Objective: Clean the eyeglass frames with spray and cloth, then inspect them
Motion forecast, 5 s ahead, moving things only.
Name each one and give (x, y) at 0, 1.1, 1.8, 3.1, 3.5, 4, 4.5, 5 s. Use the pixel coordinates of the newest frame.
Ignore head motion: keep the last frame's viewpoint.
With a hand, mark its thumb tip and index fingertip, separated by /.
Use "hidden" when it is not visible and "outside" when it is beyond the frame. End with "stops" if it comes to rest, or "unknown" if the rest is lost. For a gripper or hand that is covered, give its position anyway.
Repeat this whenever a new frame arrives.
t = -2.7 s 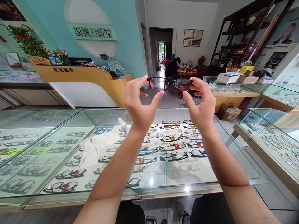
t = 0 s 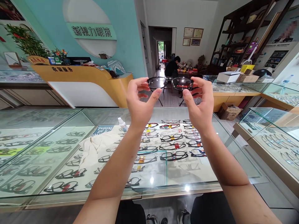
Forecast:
black-framed eyeglasses: (170, 83) (168, 87) (165, 82) (165, 87) (166, 88) (167, 89) (167, 90) (170, 97)
left hand: (161, 91)/(149, 80) (168, 97)/(149, 81) (157, 92)/(143, 77) (163, 97)/(142, 79) (161, 98)/(143, 77) (162, 98)/(145, 78) (166, 98)/(148, 79) (172, 103)/(165, 85)
right hand: (186, 92)/(190, 77) (182, 93)/(182, 81) (182, 97)/(185, 75) (189, 89)/(185, 83) (189, 91)/(184, 84) (190, 90)/(183, 84) (189, 92)/(184, 85) (176, 100)/(175, 102)

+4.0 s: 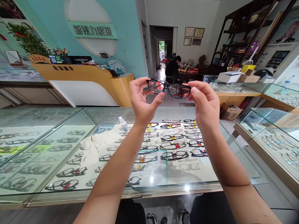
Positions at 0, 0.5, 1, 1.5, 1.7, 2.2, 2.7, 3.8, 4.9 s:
black-framed eyeglasses: (168, 88) (169, 89) (172, 97) (175, 97) (175, 96) (175, 109) hidden hidden (150, 150)
left hand: (163, 97)/(147, 77) (167, 97)/(149, 79) (174, 103)/(166, 84) (175, 104)/(167, 81) (177, 103)/(165, 78) (173, 109)/(172, 110) (166, 146)/(164, 144) (166, 166)/(164, 165) (148, 140)/(148, 139)
right hand: (191, 90)/(185, 84) (190, 91)/(185, 85) (177, 100)/(176, 102) (176, 101)/(176, 103) (176, 101)/(174, 103) (173, 105)/(172, 107) (171, 155)/(168, 154) (167, 168)/(169, 172) (189, 135)/(196, 142)

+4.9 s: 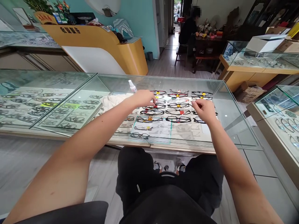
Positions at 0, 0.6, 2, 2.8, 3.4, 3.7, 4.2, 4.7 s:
black-framed eyeglasses: (153, 106) (147, 101) stops
clear gray-framed eyeglasses: hidden (154, 100) (174, 88) (175, 88) (177, 90) (174, 88) (178, 91) (179, 91)
left hand: (154, 105)/(154, 105) (154, 101)/(155, 100) (173, 88)/(171, 91) (175, 91)/(173, 91) (176, 93)/(174, 94) (174, 90)/(172, 92) (178, 96)/(177, 96) (177, 95)/(175, 95)
right hand: (193, 102)/(198, 110) (193, 102)/(197, 110) (177, 92)/(176, 93) (174, 95)/(178, 99) (202, 83)/(202, 82) (195, 86)/(199, 81) (179, 93)/(180, 95) (179, 92)/(182, 96)

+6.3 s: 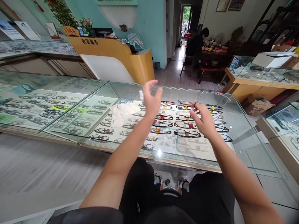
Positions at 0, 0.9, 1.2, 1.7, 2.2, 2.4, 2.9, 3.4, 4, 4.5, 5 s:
clear gray-framed eyeglasses: (200, 100) (208, 97) (204, 98) (191, 106) (188, 108) (193, 106) (194, 105) (195, 105) stops
small white spray bottle: (142, 96) (142, 89) (159, 97) (171, 106) (174, 109) (177, 111) (174, 106) (143, 93) (144, 96) stops
white cleaning cloth: (124, 112) (124, 112) (124, 112) (124, 112) (124, 112) (124, 112) (124, 112) (124, 112) (124, 112) (124, 112) (117, 116)
left hand: (161, 88)/(158, 82) (151, 89)/(146, 89) (147, 84)/(161, 102) (173, 98)/(175, 111) (178, 103)/(174, 113) (181, 108)/(175, 116) (178, 105)/(173, 111) (148, 98)/(146, 93) (148, 101)/(147, 97) (131, 101)/(125, 91) (118, 112)/(113, 112)
right hand: (190, 111)/(188, 103) (200, 105)/(197, 99) (196, 108)/(193, 103) (188, 115)/(181, 112) (186, 119)/(178, 117) (191, 112)/(183, 110) (193, 111)/(186, 108) (194, 109)/(188, 107) stops

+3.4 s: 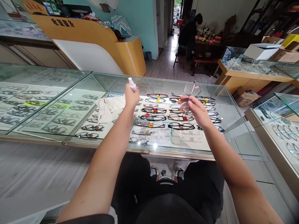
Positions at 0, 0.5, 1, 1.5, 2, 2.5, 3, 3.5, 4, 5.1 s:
clear gray-framed eyeglasses: (189, 96) (189, 97) (191, 97) (191, 97) (191, 96) (193, 97) (198, 93) (203, 90) (203, 92) (194, 97)
white cleaning cloth: (110, 106) (110, 106) (110, 106) (101, 111) (74, 110) hidden (180, 104) (176, 98) (184, 103) (195, 91)
left hand: (139, 91)/(136, 85) (138, 94)/(137, 90) (119, 94)/(111, 83) (104, 107)/(99, 108) (82, 91)/(86, 93) (125, 68)/(123, 77) (177, 69)/(168, 75) (158, 77)/(156, 71) (173, 87)/(169, 82) (181, 82)/(178, 84)
right hand: (188, 101)/(181, 99) (188, 101)/(181, 100) (189, 102)/(182, 100) (189, 102)/(182, 100) (188, 102)/(182, 101) (190, 102)/(182, 101) (195, 99)/(186, 98) (207, 95)/(196, 94) (208, 97)/(196, 95) (196, 103)/(184, 102)

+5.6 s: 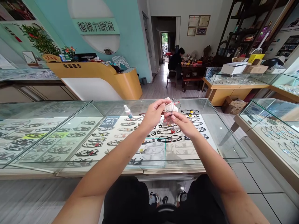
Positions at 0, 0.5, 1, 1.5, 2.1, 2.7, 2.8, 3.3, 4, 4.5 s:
clear gray-framed eyeglasses: (171, 112) (170, 112) (170, 114) (169, 114) (170, 115) (173, 105) (171, 100) (155, 89) (158, 91) (155, 90)
white cleaning cloth: (170, 108) (169, 106) (171, 108) (170, 108) (170, 111) (172, 102) (170, 94) (153, 84) (153, 85) (152, 87)
left hand: (167, 103)/(171, 103) (172, 105)/(167, 106) (172, 110)/(169, 114) (168, 106)/(168, 112) (173, 109)/(168, 116) (176, 103)/(174, 102) (174, 97)/(172, 96) (160, 85)/(155, 88) (156, 82)/(155, 85) (157, 83)/(155, 89)
right hand: (171, 116)/(165, 118) (173, 117)/(165, 120) (172, 117)/(166, 123) (173, 117)/(166, 122) (173, 118)/(166, 123) (175, 107)/(170, 116) (172, 101)/(168, 112) (157, 92)/(158, 105) (158, 89)/(158, 102) (155, 92)/(157, 105)

